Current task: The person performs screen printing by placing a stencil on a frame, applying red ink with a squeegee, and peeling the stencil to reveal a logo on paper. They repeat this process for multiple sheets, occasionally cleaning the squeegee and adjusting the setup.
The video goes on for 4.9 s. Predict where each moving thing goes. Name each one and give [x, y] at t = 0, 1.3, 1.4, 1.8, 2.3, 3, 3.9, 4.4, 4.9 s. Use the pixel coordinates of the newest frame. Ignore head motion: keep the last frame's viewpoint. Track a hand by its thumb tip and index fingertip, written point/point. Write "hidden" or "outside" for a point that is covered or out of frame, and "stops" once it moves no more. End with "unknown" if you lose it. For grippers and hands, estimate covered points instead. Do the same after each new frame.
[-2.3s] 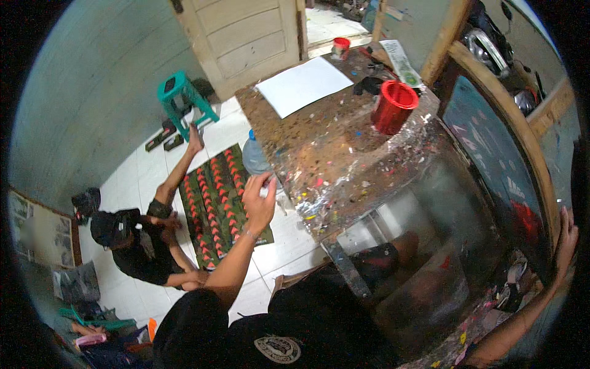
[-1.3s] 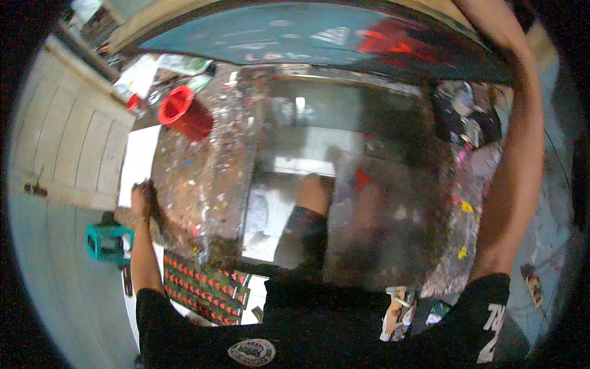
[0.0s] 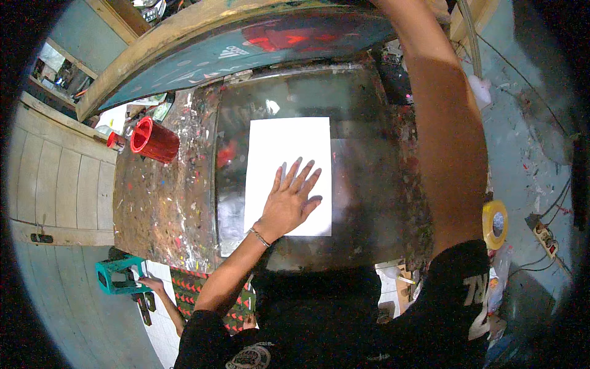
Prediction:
white paper sheet: [289, 175] [296, 228] stops
wooden screen printing frame: [254, 46] [268, 146] [267, 147] [270, 144] [270, 147] [268, 144] [270, 145] [270, 145] [264, 143]
small wooden squeegee: hidden [317, 168] [321, 186] [313, 137] [309, 147] [310, 143] [311, 191] [314, 195] [315, 190]
left hand: [321, 199]/[322, 170] [268, 225]/[259, 210] [268, 226]/[259, 210] [267, 225]/[260, 211] [267, 226]/[263, 211] [264, 221]/[261, 215] [268, 219]/[261, 212] [267, 221]/[262, 211] [252, 213]/[245, 191]
right hand: outside [331, 176]/[322, 161] [336, 189]/[325, 174] [321, 136]/[317, 130] [322, 147]/[313, 140] [321, 142]/[313, 134] [320, 193]/[317, 183] [325, 204]/[323, 192] [304, 198]/[323, 180]

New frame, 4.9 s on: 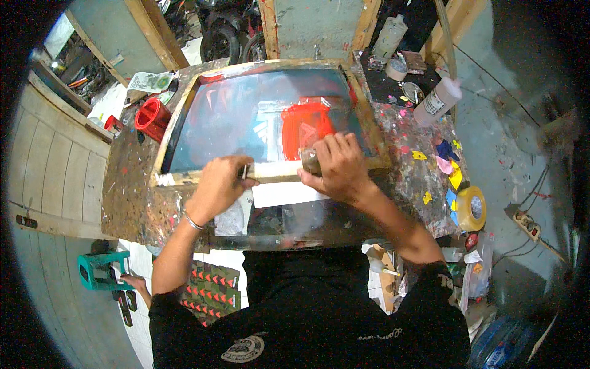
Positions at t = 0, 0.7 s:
white paper sheet: [288, 193] [297, 107]
wooden screen printing frame: [269, 120] [262, 43]
small wooden squeegee: [312, 161] [309, 5]
left hand: [252, 185]/[247, 164] [254, 140]/[260, 139]
right hand: [302, 169]/[319, 152] [282, 9]/[319, 16]

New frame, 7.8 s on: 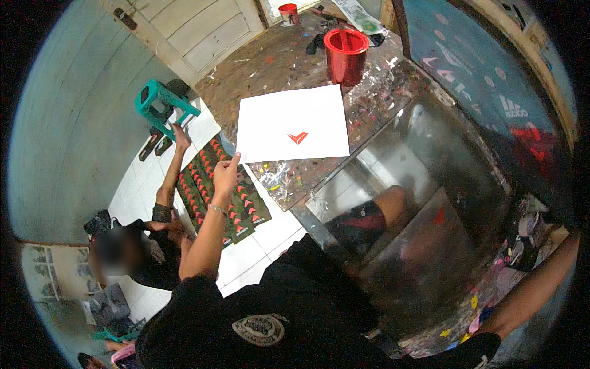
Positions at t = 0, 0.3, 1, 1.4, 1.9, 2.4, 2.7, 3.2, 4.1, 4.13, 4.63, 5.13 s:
white paper sheet: [293, 124] [286, 139] [237, 89] [265, 76] stops
wooden screen printing frame: hidden hidden [493, 81] [524, 109] [520, 121] [466, 170] [440, 176] [429, 169] [428, 169] [428, 169] [426, 164] [425, 162]
small wooden squeegee: hidden hidden hidden hidden hidden [465, 231] [427, 244] [438, 229] [464, 226] [466, 224] [470, 208] [469, 209]
translucent plastic sheet: [419, 254] [419, 254] [419, 254] [419, 254] [453, 281] [497, 267] stops
left hand: [239, 157]/[237, 163] [238, 165]/[239, 167] [214, 123]/[214, 125] [272, 136]/[273, 135] [438, 315]/[450, 288] [394, 197]/[425, 173] [372, 220]/[384, 207] [370, 224]/[380, 211] [372, 224]/[383, 211] stops

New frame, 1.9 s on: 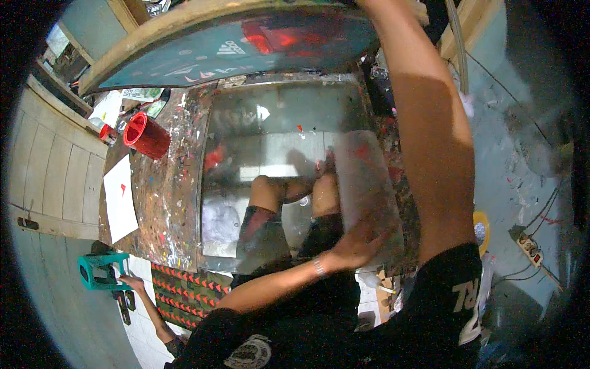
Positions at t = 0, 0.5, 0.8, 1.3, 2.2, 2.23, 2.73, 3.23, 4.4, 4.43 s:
wooden screen printing frame: [235, 46] [240, 128] [258, 145] [255, 146] [252, 148] [253, 148] [248, 147] stops
small wooden squeegee: hidden [288, 165] [300, 198] [302, 177] [324, 151] [325, 147] [323, 132] [324, 132] [283, 130] [283, 130]
translucent plastic sheet: [369, 194] [359, 154] stops
left hand: [383, 231]/[374, 200] [223, 201]/[215, 167] [250, 223]/[244, 208] [254, 227]/[247, 212] stops
right hand: outside [274, 177]/[295, 151] [305, 216]/[303, 192] [320, 183]/[306, 168] [338, 157]/[332, 140] [338, 154]/[333, 136] [328, 136]/[333, 122] [328, 132]/[333, 121] [290, 131]/[286, 119] [290, 131]/[284, 119]

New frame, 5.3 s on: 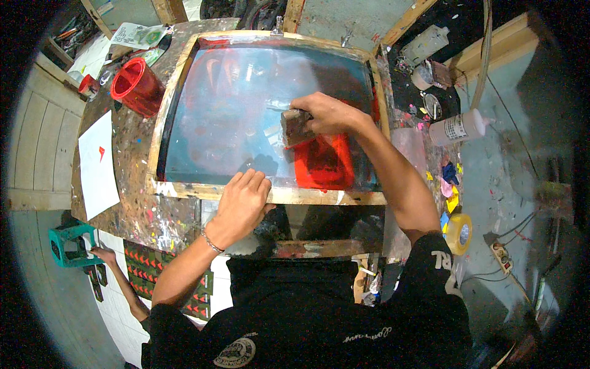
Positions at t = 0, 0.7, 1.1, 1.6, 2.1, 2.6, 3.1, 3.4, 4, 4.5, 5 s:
small wooden squeegee: [296, 127] [305, 147] [328, 155] [326, 160] [317, 164] [316, 169] [323, 168] [325, 147] [113, 58] [109, 93] [117, 96]
red ink cup: [136, 87] [136, 87] [136, 87] [136, 87] [136, 87] [136, 87] [136, 87] [136, 87] [130, 111] [117, 144] [117, 144]
red ink-coated spoon: hidden hidden hidden hidden hidden hidden hidden hidden [125, 98] [116, 129] [103, 150]
left hand: [269, 208]/[265, 191] [267, 208]/[263, 189] [267, 207]/[263, 190] [268, 207]/[264, 191] [267, 208]/[263, 192] [268, 208]/[263, 190] [267, 210]/[264, 191] [216, 164]/[188, 147] [153, 119]/[117, 107] [112, 130]/[106, 121] [93, 159]/[92, 156]
right hand: [309, 128]/[297, 117] [320, 149]/[312, 138] [339, 158]/[336, 142] [332, 164]/[335, 151] [325, 172]/[321, 156] [323, 175]/[318, 161] [330, 176]/[322, 167] [333, 144]/[317, 144] [121, 51]/[116, 55] [114, 87]/[114, 88] [122, 95]/[116, 86]

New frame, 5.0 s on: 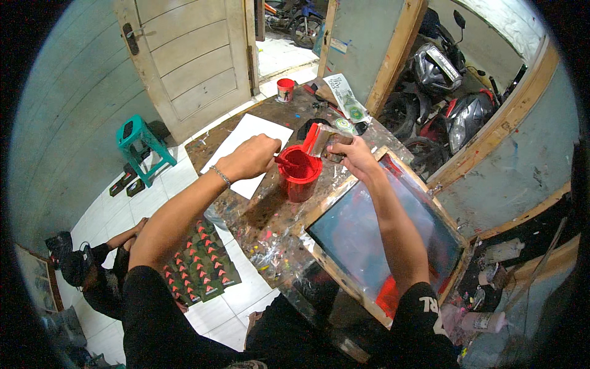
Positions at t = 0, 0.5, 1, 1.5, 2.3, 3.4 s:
left hand: [272, 157]/[272, 154] [263, 163]/[253, 171] [254, 170]/[249, 186] [255, 177]/[252, 195] stops
right hand: [330, 147]/[329, 134] [332, 153]/[329, 136] [338, 157]/[332, 142] [333, 159]/[329, 145] [337, 148]/[328, 134] [337, 145]/[326, 132]

